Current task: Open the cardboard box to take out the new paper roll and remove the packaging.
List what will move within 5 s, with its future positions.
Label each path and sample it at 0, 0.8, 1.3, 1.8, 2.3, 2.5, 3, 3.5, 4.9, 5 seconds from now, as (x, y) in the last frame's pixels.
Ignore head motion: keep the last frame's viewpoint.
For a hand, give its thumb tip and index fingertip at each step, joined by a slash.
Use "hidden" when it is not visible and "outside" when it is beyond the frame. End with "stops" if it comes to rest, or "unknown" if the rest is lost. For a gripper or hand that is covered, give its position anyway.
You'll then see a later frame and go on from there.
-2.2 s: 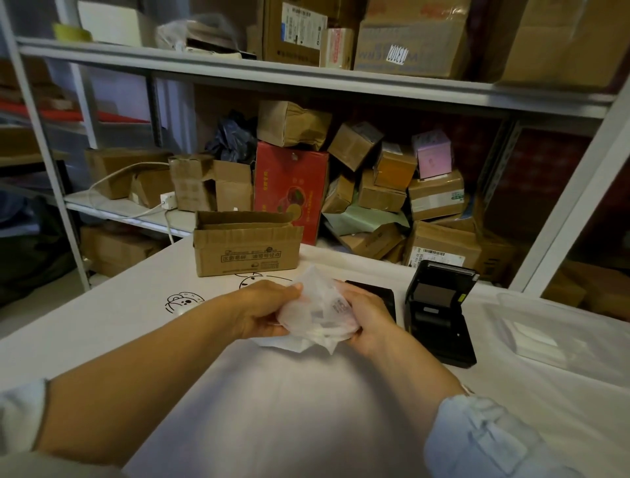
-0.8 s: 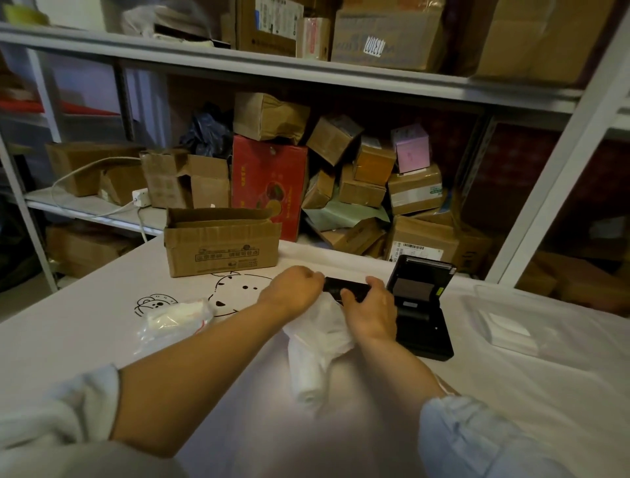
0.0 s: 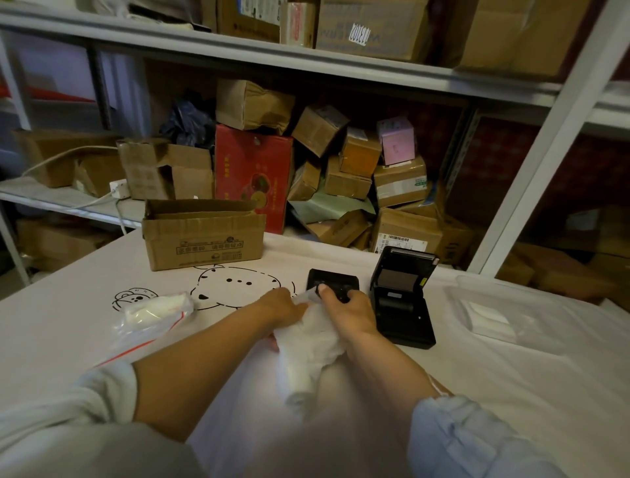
white plastic wrapper: (307, 347) (294, 352) (304, 344) (294, 337) (289, 354) (289, 359) (295, 333) (272, 294) (223, 278) (231, 280)
white paper roll: (298, 379) (280, 389) (302, 373) (298, 351) (296, 369) (286, 368) (300, 362) (308, 302) (311, 354) (311, 354)
left hand: (310, 302)/(292, 313) (300, 314)/(294, 327) (316, 316)/(303, 322) (282, 289)/(284, 302) (286, 311)/(283, 319) (290, 317)/(290, 327) (294, 342)/(301, 342) (251, 285)/(264, 280) (287, 292)/(279, 278) (295, 282)/(295, 269)
right hand: (318, 281)/(339, 291) (300, 325)/(307, 300) (313, 327)/(306, 316) (306, 298)/(306, 291) (286, 378)/(295, 362) (273, 376)/(287, 347) (294, 370)/(303, 332) (317, 295)/(311, 286) (313, 316)/(315, 306) (329, 303)/(331, 288)

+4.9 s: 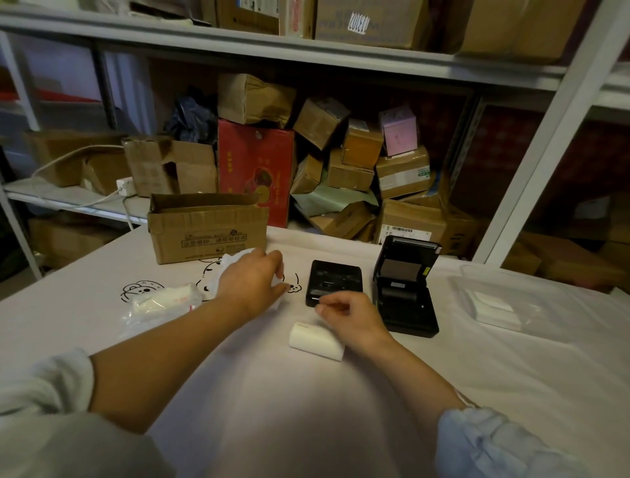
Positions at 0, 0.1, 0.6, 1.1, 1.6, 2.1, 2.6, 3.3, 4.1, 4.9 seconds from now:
white plastic wrapper: (226, 270) (235, 271) (235, 271) (235, 271) (235, 271) (240, 285) (249, 282) (260, 227) (240, 270) (240, 270)
clear zip bag with red strip: (160, 309) (160, 309) (160, 309) (160, 309) (160, 309) (160, 309) (160, 309) (160, 309) (172, 303) (214, 287)
white paper roll: (164, 301) (164, 301) (164, 301) (164, 301) hidden hidden hidden hidden (163, 314) (194, 315)
small black printer: (335, 282) (335, 282) (334, 278) (333, 272) (332, 267) stops
left hand: (290, 282)/(282, 268) (297, 272)/(297, 260) (316, 287)/(304, 278) (329, 242)/(321, 245) (327, 232)/(320, 235) (241, 252)/(244, 245) (244, 310)/(251, 264) (255, 236)/(251, 228) (208, 295)/(194, 301) (227, 262)/(223, 264)
right hand: (315, 305)/(317, 296) (331, 292)/(333, 278) (347, 296)/(355, 286) (358, 260)/(374, 251) (346, 272)/(347, 263) (273, 260)/(267, 259) (241, 297)/(245, 268) (261, 236)/(268, 227) (233, 240)/(236, 260) (266, 278)/(267, 263)

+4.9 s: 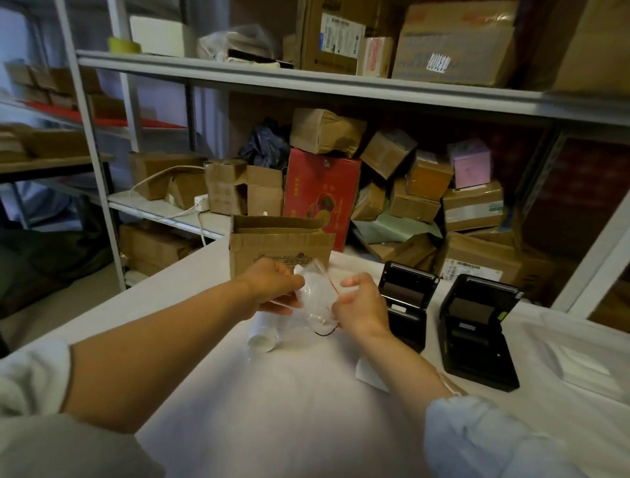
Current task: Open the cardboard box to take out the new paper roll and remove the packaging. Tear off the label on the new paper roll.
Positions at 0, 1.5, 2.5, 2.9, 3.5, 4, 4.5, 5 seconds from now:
white plastic wrapper: (315, 296) (315, 296) (315, 296) (335, 294) (307, 262) (299, 197) hidden hidden
clear zip bag with red strip: (293, 310) (298, 323) (329, 310) (339, 338) (306, 250) (297, 190) hidden hidden
white paper roll: (264, 332) (285, 326) (405, 324) hidden hidden hidden hidden (397, 354)
open brown cardboard box: (281, 246) (281, 246) (281, 246) (281, 246) (281, 246) (281, 248) (300, 275) (302, 256)
left hand: (303, 287)/(300, 288) (293, 299)/(282, 296) (295, 286)/(287, 277) (335, 310)/(329, 300) (304, 233)/(279, 205) (274, 246)/(277, 242) (280, 277)/(296, 251) (292, 243)/(301, 221)
right hand: (336, 306)/(338, 290) (300, 317)/(303, 309) (394, 312)/(401, 287) (371, 342)/(377, 321) (307, 262)/(316, 260) (304, 197)/(317, 190) (284, 258)/(281, 264) (321, 251)/(327, 230)

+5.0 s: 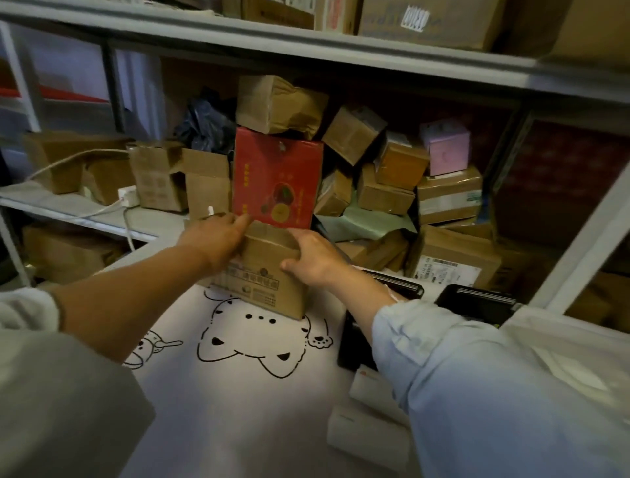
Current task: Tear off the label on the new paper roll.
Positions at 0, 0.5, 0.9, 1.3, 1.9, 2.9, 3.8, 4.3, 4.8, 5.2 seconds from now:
white paper roll: (379, 392) (379, 392) (379, 392) (380, 393) (406, 374) (432, 340) (444, 349) (454, 342) stops
open brown cardboard box: (254, 266) (236, 253) (230, 248) stops
left hand: (239, 251)/(250, 221) (235, 250)/(250, 202) (323, 307)/(332, 273) (384, 385)/(361, 368) (389, 427)/(380, 363) (427, 341)/(414, 304) (449, 329)/(456, 328) (461, 314)/(468, 315) (457, 309)/(462, 311) (464, 333)/(469, 328)
right hand: (277, 261)/(284, 232) (293, 249)/(304, 217) (357, 284)/(358, 256) (392, 401)/(404, 374) (411, 402)/(422, 373) (434, 356)/(440, 328) (452, 361)/(455, 329) (462, 346)/(459, 324) (464, 341)/(461, 322) (458, 357)/(464, 328)

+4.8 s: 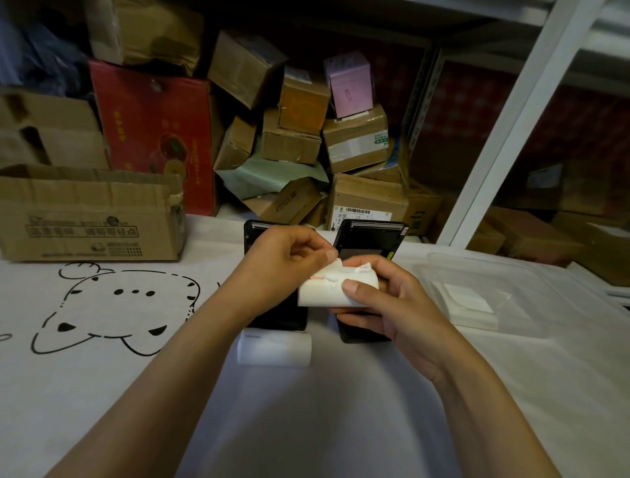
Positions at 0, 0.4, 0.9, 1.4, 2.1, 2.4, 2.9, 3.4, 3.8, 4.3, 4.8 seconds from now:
white paper roll: (338, 286) (340, 287) (339, 278) (335, 281) (343, 305) (342, 306) (341, 305) (334, 297) (334, 299) (355, 290) (351, 288)
left hand: (335, 250)/(342, 252) (342, 275)/(346, 268) (341, 256)/(345, 254) (323, 252)/(338, 235) (344, 281)/(348, 285) (341, 277)/(345, 282) (341, 277)/(344, 279) (332, 269)/(340, 273) (331, 259)/(340, 266) (349, 296)/(358, 263) (347, 287)/(350, 263)
right hand: (342, 283)/(341, 264) (338, 301)/(343, 270) (347, 272)/(344, 254) (344, 275)/(343, 260) (350, 285)/(345, 284) (344, 283)/(344, 283) (342, 283)/(341, 282) (344, 281)/(339, 282) (343, 272)/(342, 270) (378, 251)/(377, 255) (354, 274)/(371, 230)

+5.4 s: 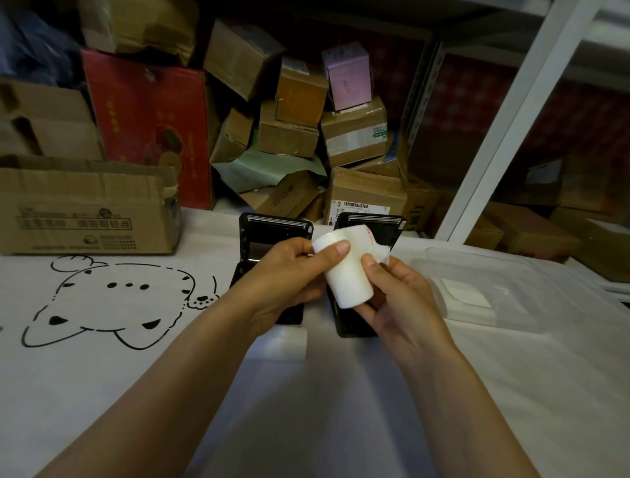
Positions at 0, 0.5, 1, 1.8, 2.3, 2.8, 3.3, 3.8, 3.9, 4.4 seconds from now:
white paper roll: (345, 269) (347, 261) (386, 282) (386, 279) (386, 277) (428, 273) (398, 296) (404, 289) (403, 290) (415, 288)
large black printer: (366, 272) (366, 272) (366, 272) (366, 272) (366, 272) (366, 272) (365, 280) stops
left hand: (347, 247)/(343, 253) (346, 263)/(351, 252) (383, 282)/(392, 249) (374, 247)/(380, 239) (375, 250)/(381, 236) (343, 258)/(356, 253) (373, 319)/(370, 298) (360, 314)/(374, 296) (358, 314)/(379, 299) (370, 304)/(377, 293)
right hand: (361, 256)/(356, 248) (371, 258)/(369, 253) (416, 247)/(404, 261) (397, 258)/(399, 243) (397, 256)/(402, 240) (444, 256)/(455, 245) (409, 271)/(412, 270) (412, 266)/(411, 265) (411, 268)/(409, 266) (424, 267)/(421, 262)

